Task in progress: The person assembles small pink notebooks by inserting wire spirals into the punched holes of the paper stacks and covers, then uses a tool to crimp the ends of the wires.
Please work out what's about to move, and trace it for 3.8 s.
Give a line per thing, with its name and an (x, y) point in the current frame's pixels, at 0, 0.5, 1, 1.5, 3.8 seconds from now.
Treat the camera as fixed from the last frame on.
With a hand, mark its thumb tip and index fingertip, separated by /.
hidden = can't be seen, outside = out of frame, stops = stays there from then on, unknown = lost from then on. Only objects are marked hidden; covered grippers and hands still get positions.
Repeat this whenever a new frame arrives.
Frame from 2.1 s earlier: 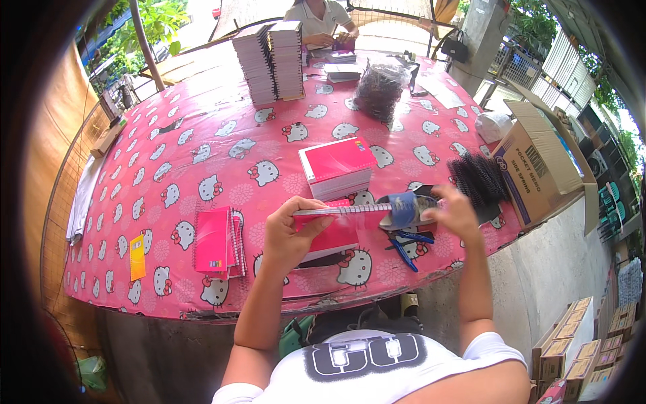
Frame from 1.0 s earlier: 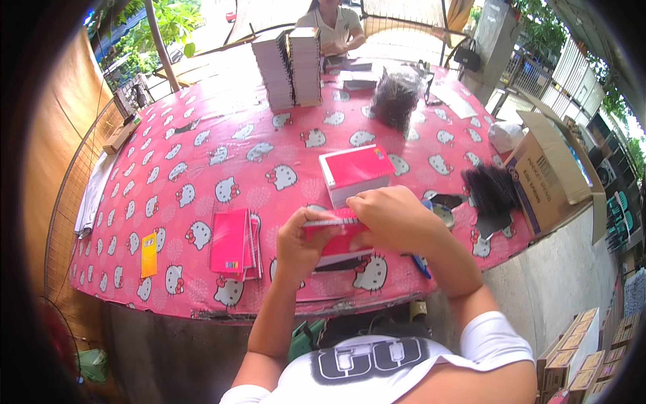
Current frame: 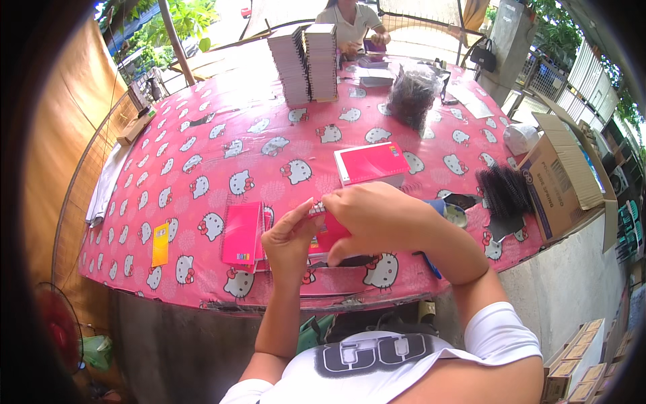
blue-handled pliers: (432, 267) (428, 246) (431, 270) (393, 273) (431, 263)
pink notebook: (325, 224) (353, 205) (344, 224) (349, 224) (245, 231)
left hand: (318, 221)/(310, 200) (325, 208)/(312, 200) (362, 257)/(355, 252) (363, 254)/(363, 248) unknown
right hand: (336, 254)/(343, 212) (425, 254)/(440, 237) (424, 283)/(429, 258) (389, 285)/(395, 255) (479, 189)/(481, 186)

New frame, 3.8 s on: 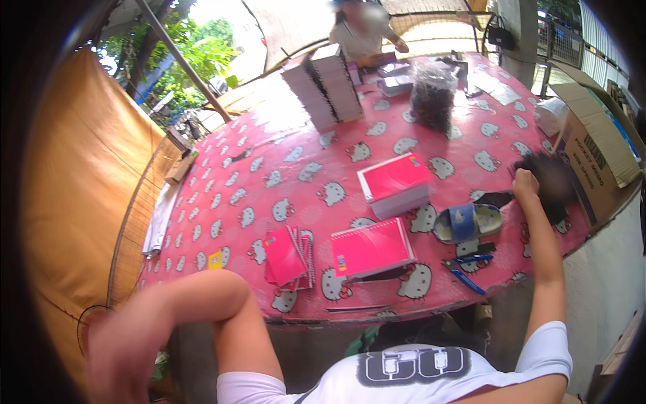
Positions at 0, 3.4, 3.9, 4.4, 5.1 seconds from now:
right hand: (518, 180)/(519, 177) (403, 286)/(413, 252) (412, 259)/(420, 226) unknown

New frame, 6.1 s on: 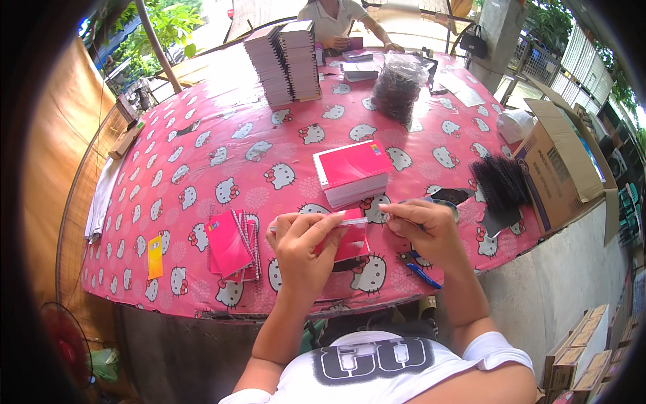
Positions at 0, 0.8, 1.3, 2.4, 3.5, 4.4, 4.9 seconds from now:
blue slide sandal: (442, 206) (442, 206) (419, 184) (353, 177) (437, 193) stops
blue-handled pliers: (418, 269) (418, 269) (418, 269) (418, 269) (416, 257) (369, 275) (424, 235)
pink notebook: (328, 224) (333, 227) (334, 229) (328, 228) (323, 231) (325, 229) (234, 223)
black wire spiral: (406, 210) (389, 223) (409, 233) (355, 231) (343, 234) (345, 231) (212, 213)
left hand: (345, 231)/(339, 216) (349, 235)/(342, 220) (361, 237)/(350, 223) (301, 222)/(297, 202) (347, 261)/(338, 254) (341, 259)/(338, 254) (208, 238)/(207, 253)
right hand: (388, 229)/(379, 204) (373, 227)/(370, 214) (434, 209)/(440, 188) (382, 196)/(371, 168) (423, 268)/(436, 240) (372, 289)/(377, 261) (425, 242)/(431, 223)

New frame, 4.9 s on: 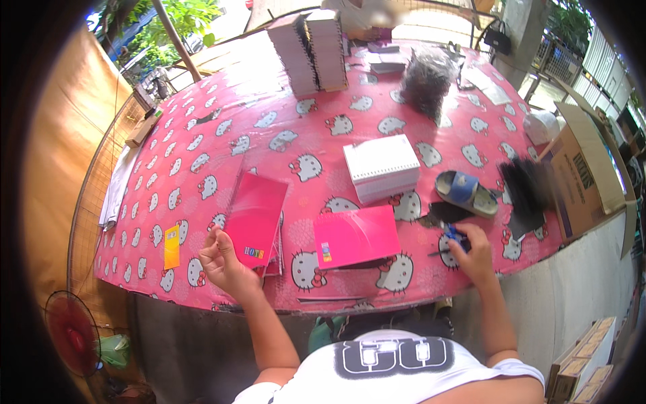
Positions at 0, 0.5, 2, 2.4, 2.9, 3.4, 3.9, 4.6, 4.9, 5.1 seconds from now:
blue slide sandal: (465, 193) (465, 193) (465, 193) (465, 193) (465, 193) (465, 193) (465, 193) (465, 193) (462, 189) (468, 170)
blue-handled pliers: (453, 236) (458, 251) stops
pink notebook: (381, 157) (382, 157) (387, 211) (360, 229) (354, 228) (362, 227) stops
black wire spiral: (233, 207) (271, 225) (234, 230) stops
black wire spiral: hidden hidden hidden hidden (500, 175) (445, 218) (433, 218) (420, 220) (423, 232) (419, 226)
left hand: (228, 233)/(226, 248) (246, 243)/(227, 238) (319, 240)/(282, 209) (375, 229)/(369, 219) (373, 226)/(367, 218) (380, 223)/(369, 213) (383, 223)/(371, 213) (376, 231)/(372, 217) (381, 237)/(373, 218) (384, 235)/(374, 218)
right hand: (451, 243)/(459, 224) (354, 143)/(355, 131) (409, 217)/(418, 211) (425, 204)/(435, 192) (497, 182)/(502, 177) (427, 221)/(426, 205) (424, 222)/(407, 210) (391, 228)/(400, 209) (471, 204)/(483, 187) (474, 197)/(482, 179)

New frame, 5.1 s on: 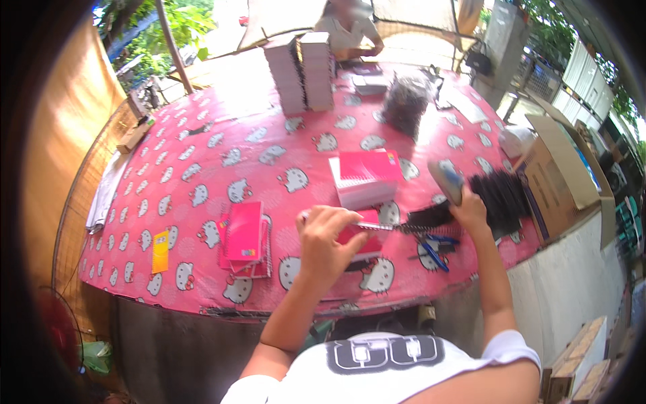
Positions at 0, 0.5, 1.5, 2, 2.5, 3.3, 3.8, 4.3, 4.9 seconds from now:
blue slide sandal: (446, 182) (392, 187) (427, 184) (431, 188) stops
blue-handled pliers: (433, 246) (433, 246) (433, 246) (421, 250) (368, 279) (431, 255) stops
pink notebook: (348, 228) (358, 225) (339, 215) (332, 225) (339, 229) (248, 225) stops
pink notebook: (366, 242) (366, 242) (366, 242) (366, 242) (366, 242) (366, 242) (347, 233) (359, 224) (358, 224)
black wire spiral: (400, 228) (388, 224) (343, 204) (349, 224) (355, 230) (294, 227) (264, 225) stops
black wire spiral: hidden hidden hidden hidden hidden hidden (488, 186) (428, 214) (414, 217)
left hand: (368, 235)/(359, 219) (367, 229)/(353, 206) (317, 212)/(307, 208) (347, 249)/(340, 240) (334, 248)/(333, 244) (274, 198)/(274, 178) (357, 219)/(353, 208) (361, 225)/(357, 212) (366, 225)/(359, 218)
right hand: (452, 206)/(459, 190) (416, 214)/(410, 195) (434, 210)/(449, 198) (417, 259)/(425, 240) (378, 270)/(364, 269) (471, 200)/(480, 195) (486, 192)/(485, 189) (424, 218)/(422, 204) (406, 217)/(396, 210)

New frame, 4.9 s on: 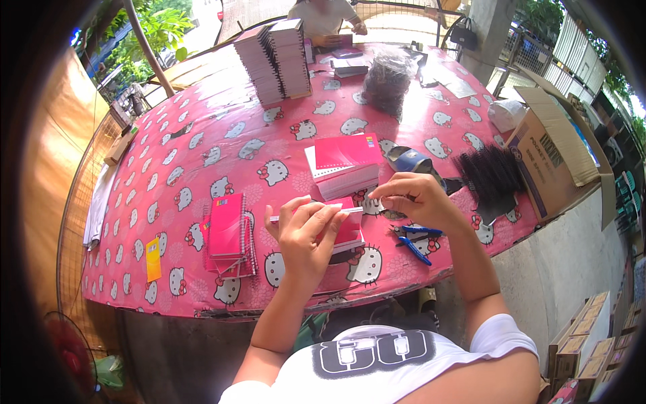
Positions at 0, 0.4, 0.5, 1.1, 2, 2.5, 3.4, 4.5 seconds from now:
blue slide sandal: (414, 166) (414, 166) (414, 166) (414, 166) (398, 175) (422, 185) (399, 187) (337, 185)
pink notebook: (328, 218) (330, 218) (330, 220) (319, 221) (329, 221) (324, 220) (328, 223) (314, 234)
black wire spiral: (396, 203) (391, 210) (385, 207) (371, 217) (390, 223) (403, 223) (392, 219) (354, 222)
left hand: (343, 216)/(335, 209) (341, 216)/(336, 208) (340, 217)/(336, 208) (339, 224)/(340, 211) (352, 229)/(340, 211) (334, 222)/(323, 204) (336, 215)/(322, 202) (308, 220)/(299, 199)
right hand: (386, 204)/(375, 197) (373, 214)/(370, 191) (367, 217)/(369, 193) (347, 227)/(357, 207) (399, 201)/(396, 177) (394, 198)/(392, 174) (392, 202)/(383, 175) (356, 206)/(347, 179)

